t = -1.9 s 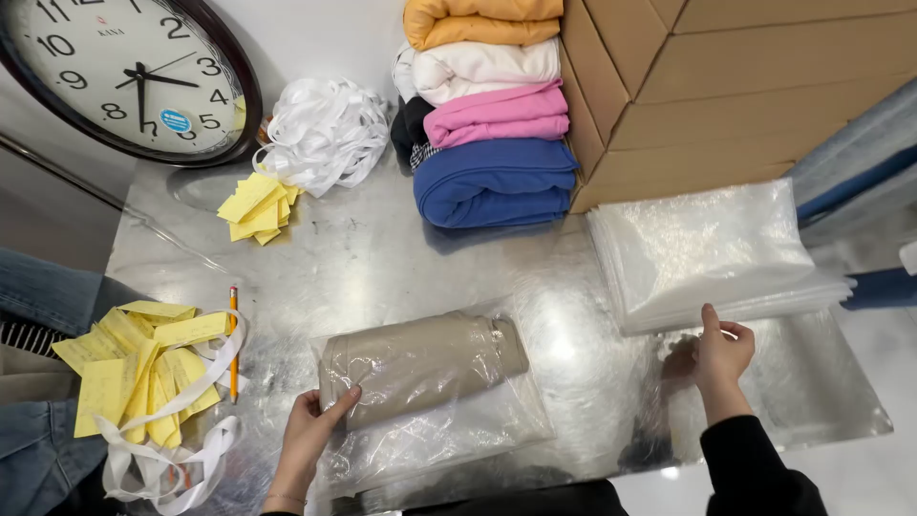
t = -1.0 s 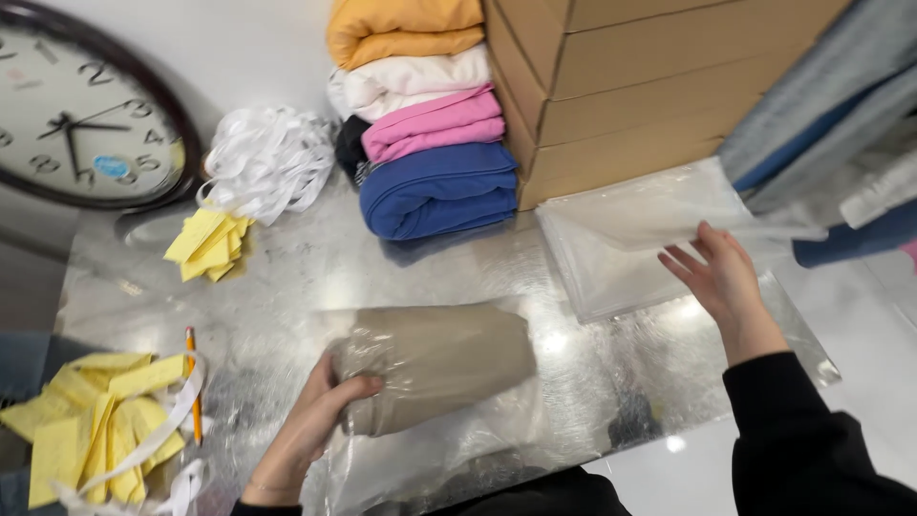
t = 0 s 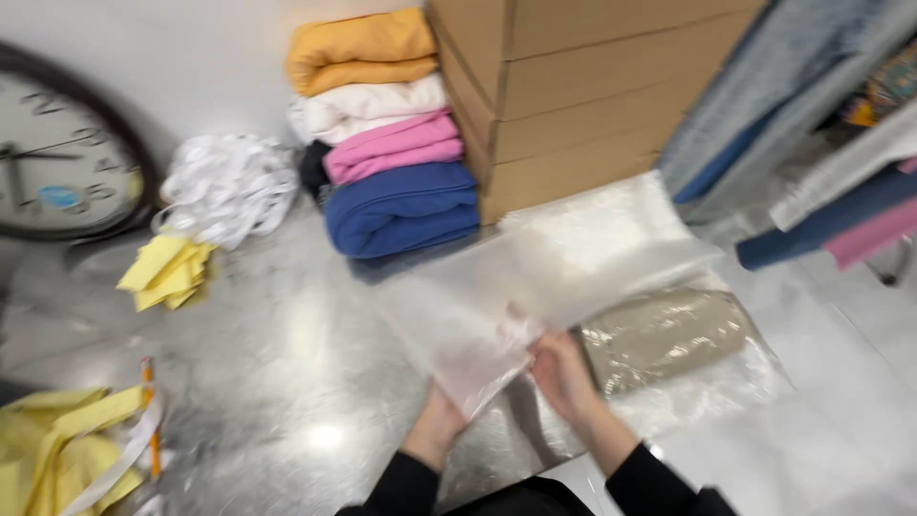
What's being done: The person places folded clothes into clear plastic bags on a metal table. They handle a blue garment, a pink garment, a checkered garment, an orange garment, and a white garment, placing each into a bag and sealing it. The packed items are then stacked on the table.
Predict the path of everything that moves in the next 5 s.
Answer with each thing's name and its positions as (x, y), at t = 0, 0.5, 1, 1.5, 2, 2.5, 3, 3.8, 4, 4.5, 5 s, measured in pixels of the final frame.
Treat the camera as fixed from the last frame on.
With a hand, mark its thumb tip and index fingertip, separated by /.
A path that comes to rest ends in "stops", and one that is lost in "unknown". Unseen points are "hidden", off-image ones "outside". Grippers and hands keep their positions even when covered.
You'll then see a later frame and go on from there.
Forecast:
clear plastic bag: (516, 301) (386, 380) (270, 387) (259, 407) (283, 381) (329, 331) (316, 359) (304, 384) (294, 382) (272, 395) (255, 379)
left hand: (465, 344)/(479, 340) (303, 431)/(300, 421) (287, 444)/(261, 431) (239, 440)/(239, 445) outside (299, 402)/(279, 379) (363, 506)/(281, 513) outside/(252, 505) outside outside outside
right hand: (527, 349)/(512, 311) (373, 451)/(380, 457) (255, 452)/(266, 394) (259, 418)/(250, 403) (246, 292)/(247, 304) (321, 242)/(316, 251) (312, 216)/(305, 207) (380, 455)/(367, 422) (368, 459)/(359, 441) outside (408, 438)/(411, 435)

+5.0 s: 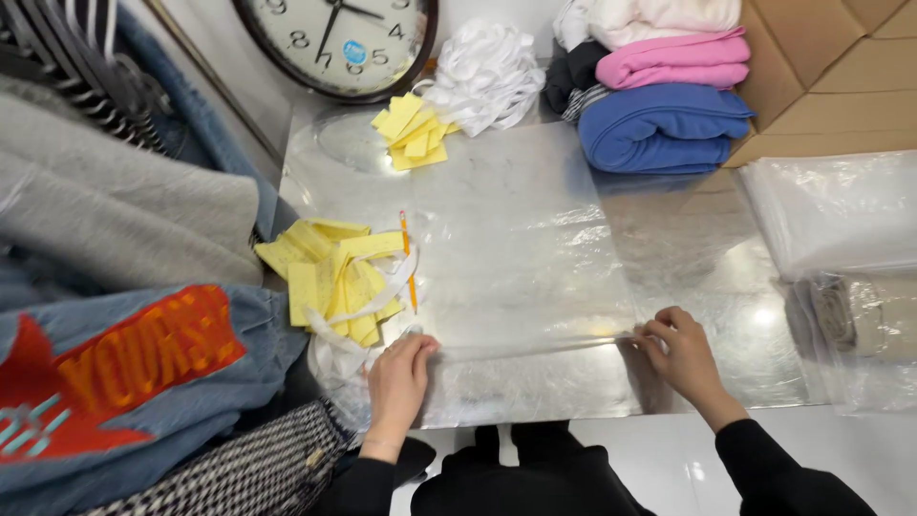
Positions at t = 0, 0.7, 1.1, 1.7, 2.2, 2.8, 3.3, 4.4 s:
clear plastic bag: (516, 244) (547, 250) (538, 236) (552, 241) (552, 249) (547, 242) (531, 234) (549, 226)
folded blue garment: (663, 129) (663, 129) (665, 125) (667, 116) (678, 134) (770, 250) (697, 405) (608, 381)
left hand: (426, 349)/(434, 350) (516, 287)/(511, 291) (597, 276)/(591, 275) (536, 328)/(533, 326) (515, 355)/(510, 351) (542, 365)/(541, 353) (548, 357)/(546, 355) (585, 302)/(586, 299)
right hand: (637, 335)/(640, 334) (712, 170)/(693, 190) (689, 87)/(654, 130) (694, 83)/(666, 112) (708, 115)/(684, 136) (775, 241)/(754, 235) (717, 383)/(702, 377) (607, 335)/(589, 343)

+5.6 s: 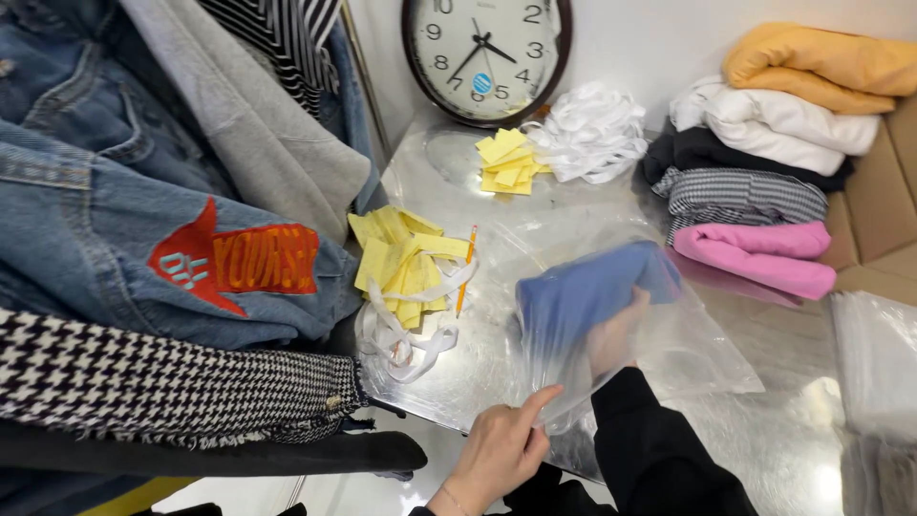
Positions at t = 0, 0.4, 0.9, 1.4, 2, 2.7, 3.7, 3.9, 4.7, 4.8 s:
clear plastic bag: (623, 322) (631, 323) (618, 320) (618, 302) (631, 300) (611, 300) (583, 305) (570, 322) (557, 336) (555, 333)
folded blue garment: (596, 291) (592, 288) (582, 247) (570, 218) (566, 221) (551, 225) stops
left hand: (534, 429)/(556, 389) (541, 376)/(526, 325) (634, 440)/(665, 414) (572, 400)/(519, 351) (595, 410)/(566, 397) (556, 417)/(542, 439) (527, 414)/(517, 437) (522, 437)/(510, 451) (473, 437)/(465, 450) (466, 435)/(458, 446)
right hand: (630, 285)/(612, 285) (608, 273)/(636, 295) (577, 222)/(605, 267) (595, 217)/(628, 234) (607, 202)/(630, 225) (598, 195)/(604, 208) (570, 244)/(586, 245) (649, 368)/(700, 346) (669, 427)/(657, 425) (693, 436)/(678, 435)

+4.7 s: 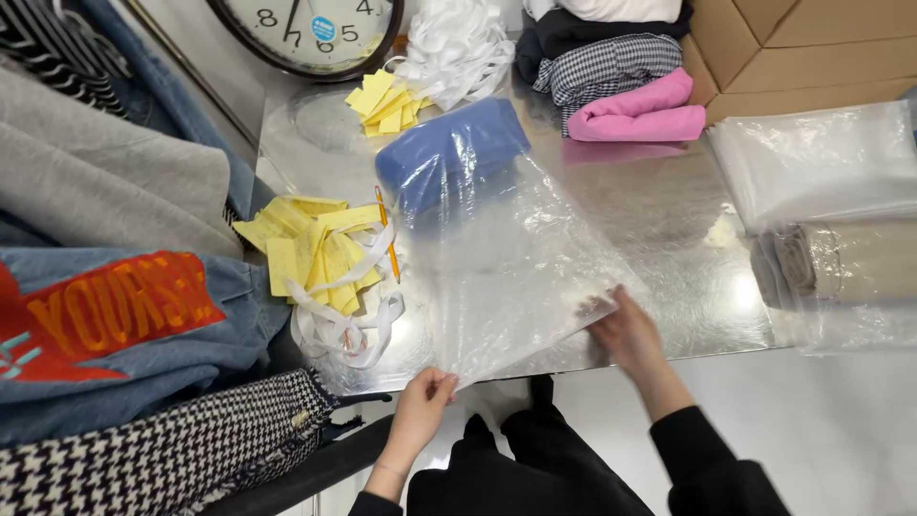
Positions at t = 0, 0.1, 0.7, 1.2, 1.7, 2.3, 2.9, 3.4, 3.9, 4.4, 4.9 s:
clear plastic bag: (494, 251) (491, 249) (492, 251) (498, 239) (492, 253) (484, 231) (520, 248) (527, 310) (526, 315) (524, 302) (530, 283)
folded blue garment: (451, 155) (451, 155) (440, 166) (448, 162) (460, 162) (460, 162) (491, 197) (522, 290) (522, 292) (520, 287) (524, 275)
left hand: (455, 377)/(452, 392) (447, 378)/(444, 391) (623, 310)/(625, 304) (512, 363)/(504, 364) (420, 380)/(416, 378) (407, 308)/(445, 266) (407, 272)/(412, 266) (436, 317)/(444, 352) (428, 322)/(444, 343) (438, 256)/(436, 279) (539, 265)/(522, 232)
right hand: (616, 288)/(607, 292) (637, 287)/(626, 293) (633, 303)/(631, 313) (634, 300)/(649, 313) (650, 313)/(650, 313) (574, 240)/(548, 232) (650, 241)/(630, 223) (629, 299)/(621, 309) (623, 304)/(613, 326) (611, 265)/(613, 295) (613, 241)/(647, 207)

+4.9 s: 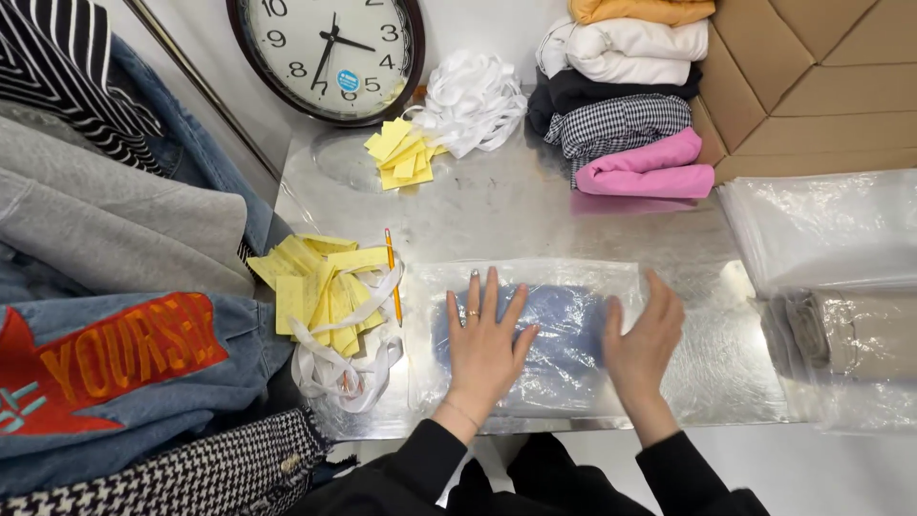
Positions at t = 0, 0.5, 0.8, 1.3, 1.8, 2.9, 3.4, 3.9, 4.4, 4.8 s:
clear plastic bag: (527, 340) (523, 340) (526, 342) (523, 345) (541, 284) (544, 356) (537, 357) (538, 336) (538, 311) (539, 337)
folded blue garment: (524, 327) (524, 327) (525, 328) (523, 333) (540, 284) (540, 331) (538, 333) (540, 324) (539, 300) (538, 314)
left hand: (537, 323)/(523, 286) (530, 306)/(514, 281) (487, 286)/(467, 284) (448, 295)/(444, 313) (430, 293)/(411, 281) (444, 429)/(455, 423) (573, 342)/(557, 293) (550, 350)/(557, 308) (553, 334)/(557, 295) (523, 353)/(472, 297)
right hand: (614, 300)/(649, 269) (533, 314)/(539, 283) (566, 308)/(577, 291) (582, 282)/(590, 297) (673, 251)/(672, 248) (649, 397)/(640, 395) (622, 352)/(641, 331) (559, 334)/(557, 303) (561, 326)/(557, 294) (556, 334)/(597, 281)

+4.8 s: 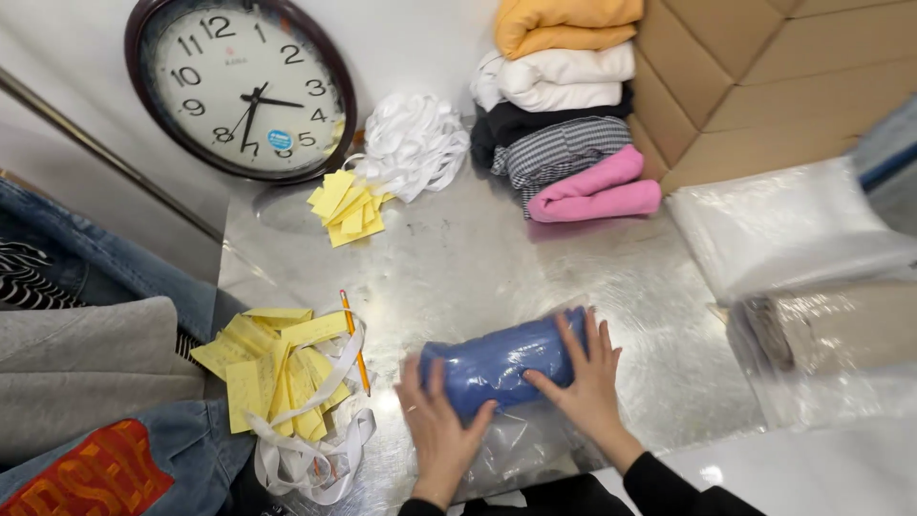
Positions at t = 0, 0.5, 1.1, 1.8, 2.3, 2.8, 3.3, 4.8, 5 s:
clear plastic bag: (509, 387) (512, 384) (792, 361) (841, 352) (835, 345) stops
folded blue garment: (504, 361) (510, 354) (793, 336) (837, 334) stops
clear plastic bag: hidden (787, 225) (787, 225) (787, 225) (787, 225) (788, 224) (832, 177) (499, 369) (492, 346)
left hand: (496, 403)/(435, 357) (461, 437)/(428, 394) (749, 398)/(717, 341) (831, 392)/(749, 324) (750, 281)/(740, 271) (767, 292)/(749, 280) (740, 196)/(742, 190) (428, 411)/(415, 398) (425, 384)/(417, 385)
right hand: (527, 375)/(559, 315) (575, 388)/(582, 377) (913, 377)/(911, 357) outside outside outside outside (593, 351)/(598, 354) (575, 331)/(584, 329)

